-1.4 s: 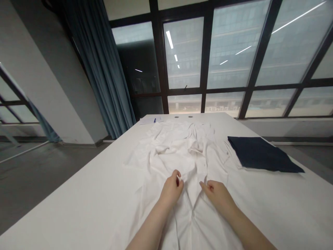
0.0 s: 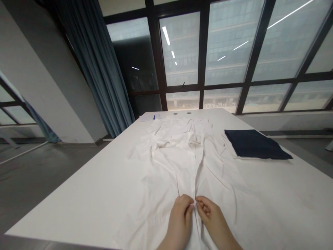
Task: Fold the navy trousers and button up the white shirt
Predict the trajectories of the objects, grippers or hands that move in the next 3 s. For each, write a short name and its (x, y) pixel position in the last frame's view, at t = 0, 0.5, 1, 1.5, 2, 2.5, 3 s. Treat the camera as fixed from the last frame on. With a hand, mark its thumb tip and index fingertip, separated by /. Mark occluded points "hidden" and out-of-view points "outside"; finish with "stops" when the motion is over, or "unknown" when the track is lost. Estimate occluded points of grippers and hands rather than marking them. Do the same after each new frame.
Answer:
left hand: (191, 206)/(195, 208) (191, 208)/(195, 211) (193, 206)/(196, 210) (193, 206)/(196, 209) (194, 208)/(197, 211) (195, 206)/(196, 208) (183, 198)/(186, 201)
right hand: (196, 205)/(192, 201) (197, 207)/(194, 209) (196, 206)/(196, 209) (197, 204)/(196, 207) (197, 202)/(197, 208) (198, 202)/(199, 206) (202, 202)/(204, 207)

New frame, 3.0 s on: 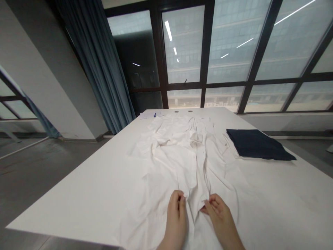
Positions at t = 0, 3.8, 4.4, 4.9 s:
white shirt: (185, 181) (188, 167) (188, 169) (186, 152)
left hand: (185, 197)/(187, 200) (184, 226)/(193, 224) (187, 162)/(190, 164) (173, 143)/(174, 143)
right hand: (204, 202)/(205, 206) (220, 221)/(210, 218) (204, 159)/(204, 161) (203, 134)/(203, 136)

